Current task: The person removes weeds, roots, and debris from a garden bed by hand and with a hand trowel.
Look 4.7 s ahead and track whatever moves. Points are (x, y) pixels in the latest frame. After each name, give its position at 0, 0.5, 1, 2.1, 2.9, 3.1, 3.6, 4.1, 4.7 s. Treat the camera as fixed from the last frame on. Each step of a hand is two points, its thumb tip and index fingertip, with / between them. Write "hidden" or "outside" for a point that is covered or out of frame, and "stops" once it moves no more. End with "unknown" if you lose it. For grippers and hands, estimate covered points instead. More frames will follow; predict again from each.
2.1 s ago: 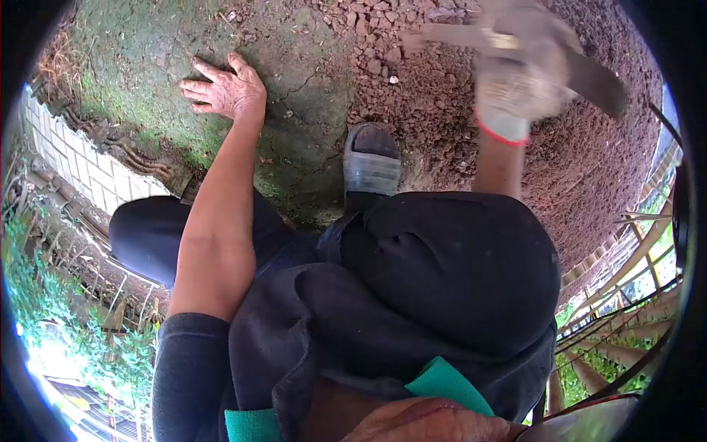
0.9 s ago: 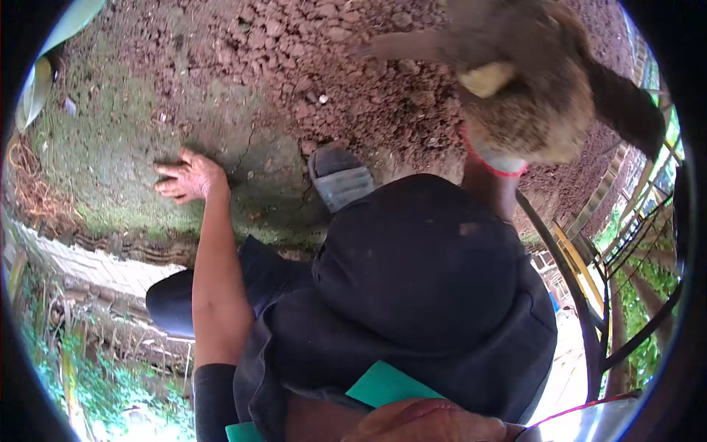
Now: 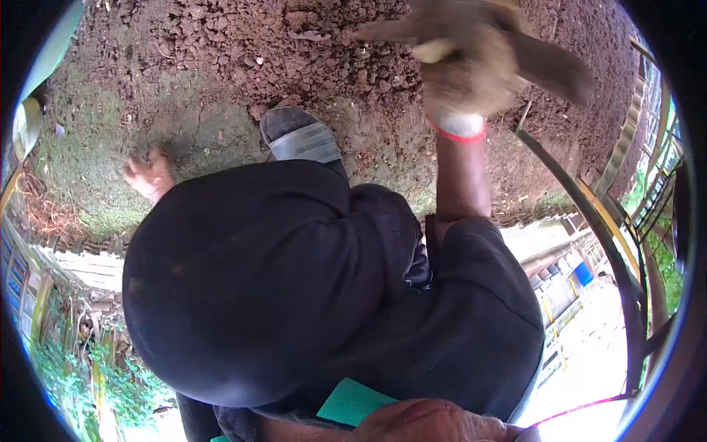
narrow metal hand trowel: (481, 46) (458, 29) (519, 69) (447, 156) stops
handful of reddish soil clods: hidden hidden hidden (360, 57) (331, 50) (320, 29) hidden hidden hidden
left hand: (156, 143)/(133, 146) (288, 92)/(288, 80) (287, 67)/(286, 48) (282, 62)/(267, 63) (293, 58)/(296, 63) (289, 14)/(295, 20) (213, 61)/(217, 63) (181, 25)/(149, 43) outside
right hand: (448, 16)/(448, 1) (439, 13)/(447, 6) (514, 40)/(510, 17) (432, 66)/(411, 57) (369, 41)/(349, 37) (371, 12)/(336, 4) (329, 37)/(309, 45) (291, 39)/(290, 3) outside

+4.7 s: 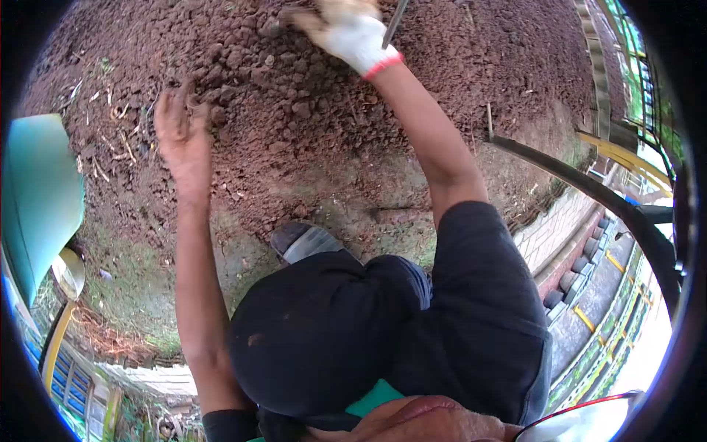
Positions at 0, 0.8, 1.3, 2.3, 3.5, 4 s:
left hand: (202, 108)/(180, 91) (168, 156)/(142, 169) (158, 181)/(150, 207) (159, 184)/(151, 209) unknown
right hand: (302, 12)/outside (199, 7)/outside outside unknown

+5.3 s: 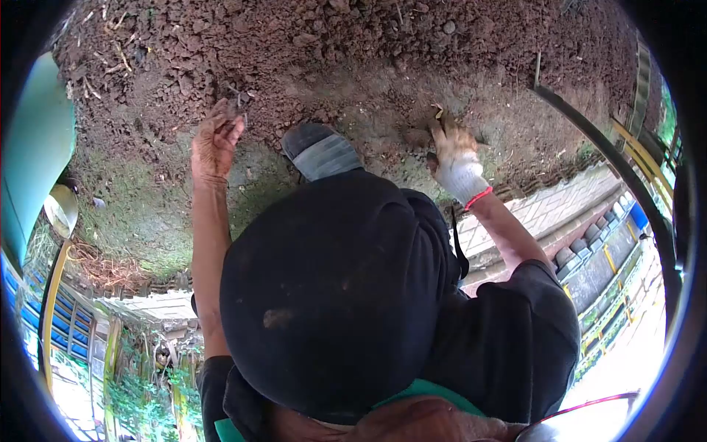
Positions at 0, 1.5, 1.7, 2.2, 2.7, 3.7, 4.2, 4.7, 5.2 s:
narrow metal hand trowel: (442, 138) (297, 107) (274, 146) (209, 131) (182, 116) (226, 123) (223, 112) (252, 86) (240, 101)
left hand: (212, 114)/(222, 105) (169, 145)/(156, 138) (212, 147)/(198, 143) (200, 145)/(189, 145) (202, 148)/(196, 149) (199, 143)/(192, 136) (223, 129)/(219, 130) (139, 137)/(126, 134) (247, 125)/(236, 119)
right hand: (436, 157)/(441, 123) (314, 127)/(291, 83) (301, 173)/(268, 129) (254, 162)/(220, 133) (214, 152)/(179, 142) (275, 135)/(249, 111) (277, 125)/(248, 99) (304, 120)/(282, 88) (292, 130)/(260, 98)

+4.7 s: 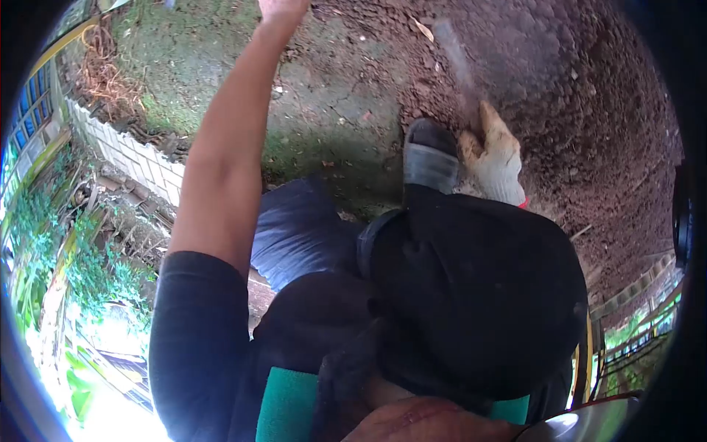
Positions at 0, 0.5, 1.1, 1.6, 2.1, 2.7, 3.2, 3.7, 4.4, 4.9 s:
narrow metal hand trowel: (461, 72) (461, 79) (441, 71) (452, 98) (436, 67) (431, 81) (477, 71) (434, 78) (476, 88) (528, 140)
left hand: outside (417, 86)/(411, 70) (391, 68)/(389, 64) (406, 85)/(404, 68) (385, 65)/(381, 51) (372, 44)/(365, 38) (401, 39)/(389, 27) (391, 79)/(383, 70) (393, 37)/(377, 14) (449, 85)/(452, 65)
right hand: (468, 137)/(482, 102) (472, 143)/(484, 101) (462, 131)/(467, 96) (483, 146)/(499, 115) (459, 132)/(474, 99) (456, 127)/(461, 95) (470, 128)/(485, 92) (457, 132)/(460, 103) (482, 147)/(504, 124) (498, 171)/(520, 142)

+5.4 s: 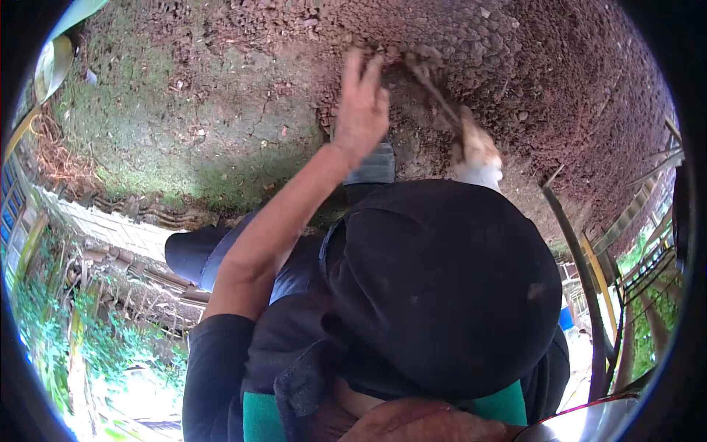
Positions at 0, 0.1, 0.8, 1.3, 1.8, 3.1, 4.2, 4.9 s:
narrow metal hand trowel: (437, 97) (493, 114) (478, 51) (341, 69) (325, 55) (499, 52) (327, 74) (597, 150)
left hand: (377, 91)/(375, 57) (393, 110)/(401, 77) outside (298, 60)/(288, 43) (298, 75)/(286, 69) (420, 1)/outside (289, 66)/(283, 63) (202, 100)/(198, 90)
right hand: (462, 146)/(468, 109) (474, 150)/(493, 124) (451, 103)/(479, 76) (375, 116)/(377, 74) (369, 105)/(362, 69) (463, 104)/(482, 81) (365, 118)/(369, 90) (568, 148)/(570, 154)

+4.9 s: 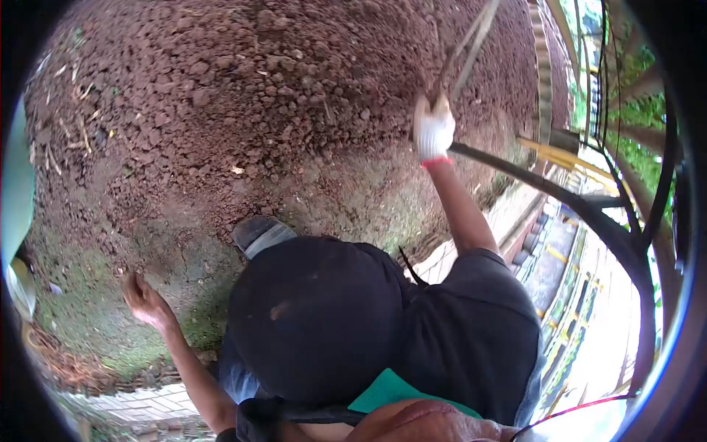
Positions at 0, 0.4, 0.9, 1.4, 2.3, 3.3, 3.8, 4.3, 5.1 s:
narrow metal hand trowel: (442, 80) (368, 207) (368, 207) (368, 207) (368, 207) (368, 207) hidden hidden hidden
left hand: (141, 275)/(134, 269) (159, 291)/(143, 281) (156, 291)/(143, 282) (154, 338)/(142, 333) unknown
right hand: (417, 104)/(426, 105) (382, 173)/(396, 172) outside outside outside (451, 10)/(465, 16) outside outside outside

